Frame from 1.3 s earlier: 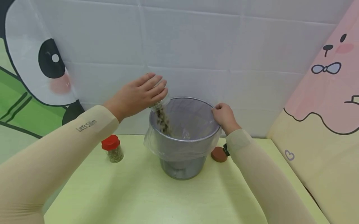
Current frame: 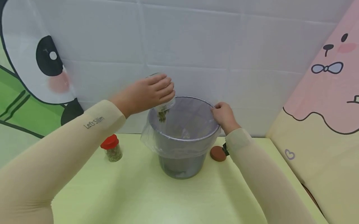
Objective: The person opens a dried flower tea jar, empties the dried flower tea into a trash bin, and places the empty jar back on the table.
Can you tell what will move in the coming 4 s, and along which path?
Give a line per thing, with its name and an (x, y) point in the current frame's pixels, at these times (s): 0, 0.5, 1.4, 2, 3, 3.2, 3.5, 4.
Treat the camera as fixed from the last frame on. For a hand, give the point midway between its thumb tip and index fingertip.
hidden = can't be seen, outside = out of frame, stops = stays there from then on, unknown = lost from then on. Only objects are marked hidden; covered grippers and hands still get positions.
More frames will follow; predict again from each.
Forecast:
open clear jar: (163, 100) (166, 93) (156, 102) (144, 98) (129, 106) (128, 114) (126, 119) (130, 124)
left hand: (160, 90) (160, 88) (148, 96) (136, 99) (128, 107) (128, 114) (125, 119) (129, 124)

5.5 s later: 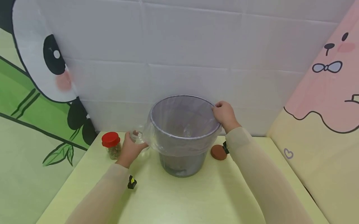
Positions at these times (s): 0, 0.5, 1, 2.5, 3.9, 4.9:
left hand: (138, 136) (139, 139) (141, 140) (139, 137) (126, 136) (98, 130)

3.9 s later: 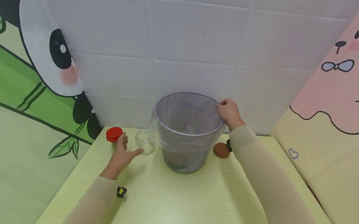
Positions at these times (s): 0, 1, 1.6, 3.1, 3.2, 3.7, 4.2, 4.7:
small red-topped jar of dried tea: (116, 144) (116, 144) (116, 144) (118, 143) (117, 143) (117, 144) (122, 145) (126, 149)
red jar lid: (114, 134) (114, 134) (114, 134) (114, 134) (114, 134) (113, 132) (120, 133) (125, 137)
left hand: (129, 139) (99, 133) (102, 136) (116, 137) (116, 137) (115, 136) (120, 139) (125, 144)

